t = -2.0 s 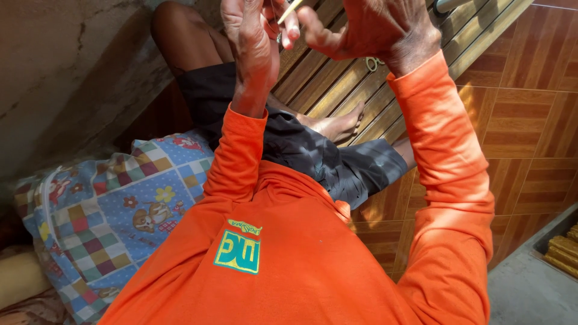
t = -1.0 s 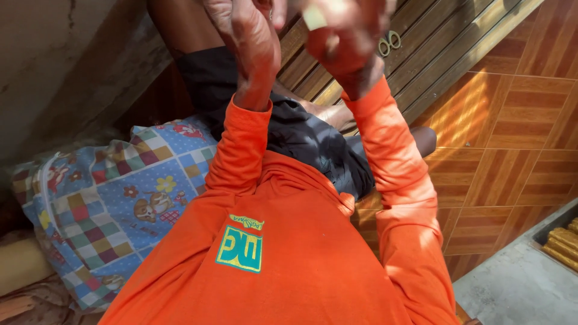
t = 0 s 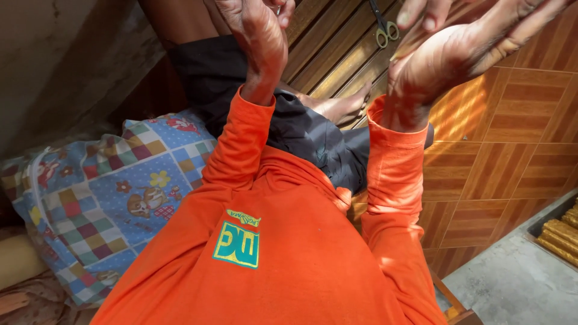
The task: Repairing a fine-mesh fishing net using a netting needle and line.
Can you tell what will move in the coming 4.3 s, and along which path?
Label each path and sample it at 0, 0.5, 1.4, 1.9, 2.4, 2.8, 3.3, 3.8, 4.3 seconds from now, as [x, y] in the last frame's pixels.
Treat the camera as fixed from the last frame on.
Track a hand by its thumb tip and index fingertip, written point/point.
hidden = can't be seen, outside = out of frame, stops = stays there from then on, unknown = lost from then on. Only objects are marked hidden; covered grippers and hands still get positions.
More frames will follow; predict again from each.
yellow netting needle: [420, 34] [414, 32] [402, 28] [386, 48] [358, 71] [364, 64] [361, 48] [355, 53] [367, 62]

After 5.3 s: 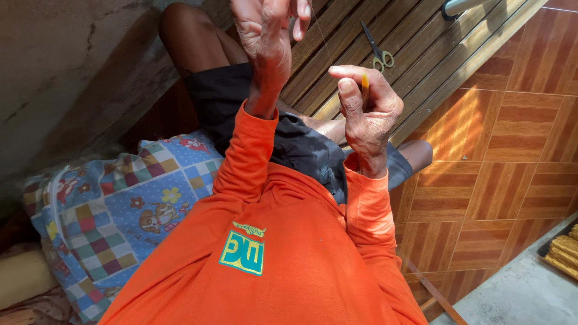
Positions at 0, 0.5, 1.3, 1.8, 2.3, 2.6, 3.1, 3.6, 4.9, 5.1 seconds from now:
yellow netting needle: [365, 88] [354, 97] [322, 92] [333, 95] [315, 92] [332, 84] outside outside stops
fine-mesh fishing net: [291, 9] [284, 3] [289, 2] outside outside outside outside outside outside outside
left hand: outside [302, 2]/outside [309, 4]/outside [294, 0]/outside [306, 21]/outside outside outside outside outside outside
right hand: [346, 80]/[336, 72] [336, 88]/[327, 79] [313, 86]/[300, 77] [317, 85]/[304, 76] [307, 88]/[291, 78] [316, 78]/[301, 67] [351, 12]/[339, 26] [335, 3]/[332, 22] [336, 3]/[321, 16] [337, 3]/[321, 15]

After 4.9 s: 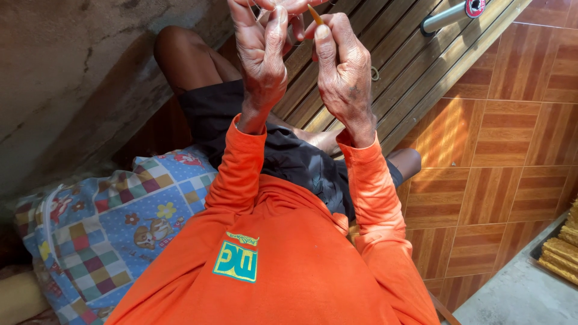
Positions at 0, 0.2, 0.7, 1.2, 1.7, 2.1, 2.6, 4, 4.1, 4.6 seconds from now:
yellow netting needle: [316, 17] [317, 17] [319, 25] [338, 68] [299, 135] [333, 67] [344, 53] [417, 51] [419, 63] [307, 99]
fine-mesh fishing net: [275, 7] [279, 8] [284, 12] [284, 14] [292, 19] [286, 8] [283, 12] outside outside [275, 8]
left hand: [280, 11]/[272, 17] [283, 14]/[274, 19] [286, 17]/[275, 24] [291, 25]/[281, 30] [327, 39]/[284, 25] [287, 21]/[279, 28] [298, 12]/outside [262, 9]/[250, 18] [264, 10]/[252, 18] [284, 26]/[259, 19]
right hand: [321, 28]/[308, 39] [321, 29]/[308, 38] [323, 35]/[312, 44] [337, 71]/[319, 80] [307, 138]/[286, 136] [336, 80]/[329, 77] [348, 65]/[342, 63] [420, 55]/[411, 53] [419, 70]/[410, 65] [323, 106]/[317, 93]

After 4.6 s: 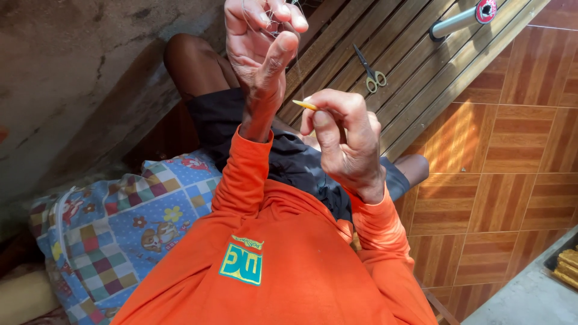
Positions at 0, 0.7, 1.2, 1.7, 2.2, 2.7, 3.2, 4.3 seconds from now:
yellow netting needle: [309, 107] [339, 20] [322, 13] [325, 23] [361, 27] [419, 32] [443, 89] [385, 96]
fine-mesh fishing net: [278, 16] [278, 11] [275, 12] [291, 15] [280, 17] [273, 19] [269, 26] [280, 31]
left hand: [287, 34]/[263, 27] [293, 22]/[260, 22] [293, 23]/[260, 20] [304, 26]/[271, 25] [293, 20]/[271, 24] [286, 19]/[265, 20] [283, 21]/[273, 20] [295, 28]/[277, 22]
right hand: [324, 113]/[319, 100] [355, 30]/[346, 23] [329, 13]/[321, 11] [316, 27]/outside [381, 25]/[366, 17] [477, 44]/[462, 20] [479, 95]/[458, 69] [356, 87]/[357, 88]

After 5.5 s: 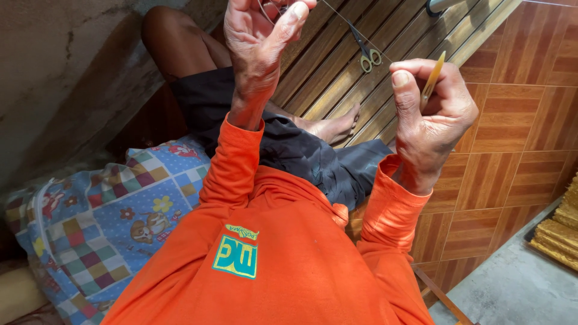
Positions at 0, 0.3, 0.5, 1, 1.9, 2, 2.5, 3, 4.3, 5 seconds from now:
yellow netting needle: [431, 83] [431, 78] [436, 77] [433, 88] [434, 91] [429, 91] [411, 83] [295, 103] [355, 91] [334, 73]
fine-mesh fishing net: [282, 8] [282, 12] [276, 16] [274, 17] [302, 6] [300, 6] [290, 1] [294, 3] outside outside
left hand: [301, 9]/outside [306, 10]/outside [305, 8]/[287, 14] [302, 9]/[279, 10] [295, 6]/outside [291, 6]/outside [278, 10]/[259, 1] [292, 25]/[295, 0] outside outside
right hand: [402, 70]/[401, 69] [404, 66]/[402, 65] [409, 63]/[406, 63] [406, 75]/[403, 77] [402, 80]/[399, 84] [399, 79]/[396, 84] [381, 79]/[376, 81] [289, 98]/[280, 82] [347, 82]/[340, 75] [307, 83]/[308, 39]

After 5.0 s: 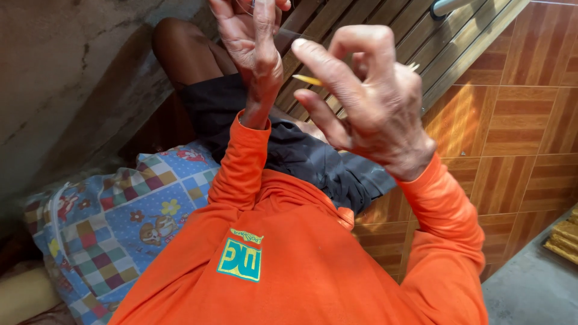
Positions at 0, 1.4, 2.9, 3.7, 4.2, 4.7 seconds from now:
yellow netting needle: [330, 79] hidden [497, 34] [374, 81] [382, 75] [368, 82]
fine-mesh fishing net: [260, 5] [270, 13] [286, 21] [271, 18] [267, 16] [263, 14]
left hand: outside outside [276, 5]/[279, 3] [250, 4]/outside [247, 2]/outside outside
right hand: [303, 89]/[304, 47] outside/[336, 5] [498, 44]/[482, 44] [357, 75]/[358, 70] [360, 75]/[358, 73] [348, 83]/[345, 76]

